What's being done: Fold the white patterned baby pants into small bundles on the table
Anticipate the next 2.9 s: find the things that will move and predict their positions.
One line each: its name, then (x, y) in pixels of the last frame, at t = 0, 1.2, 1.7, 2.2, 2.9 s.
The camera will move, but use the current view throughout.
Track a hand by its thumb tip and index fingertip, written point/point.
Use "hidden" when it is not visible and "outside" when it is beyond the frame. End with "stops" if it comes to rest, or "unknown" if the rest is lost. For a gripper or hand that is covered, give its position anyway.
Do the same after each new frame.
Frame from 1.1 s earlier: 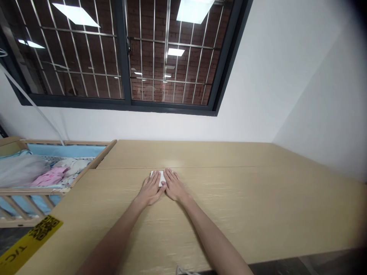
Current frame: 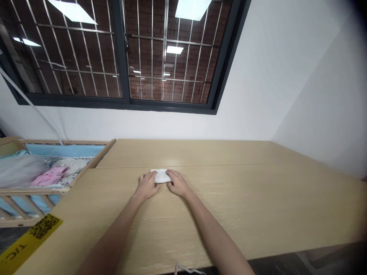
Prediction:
white patterned baby pants: (161, 176) (162, 188) stops
left hand: (157, 184)/(159, 174) (155, 193)/(154, 186) (177, 210)/(173, 202) (177, 213)/(170, 199) (153, 185)/(148, 190)
right hand: (171, 183)/(165, 172) (161, 176)/(164, 170) (153, 193)/(146, 184) (158, 187)/(153, 178) (168, 174)/(168, 172)

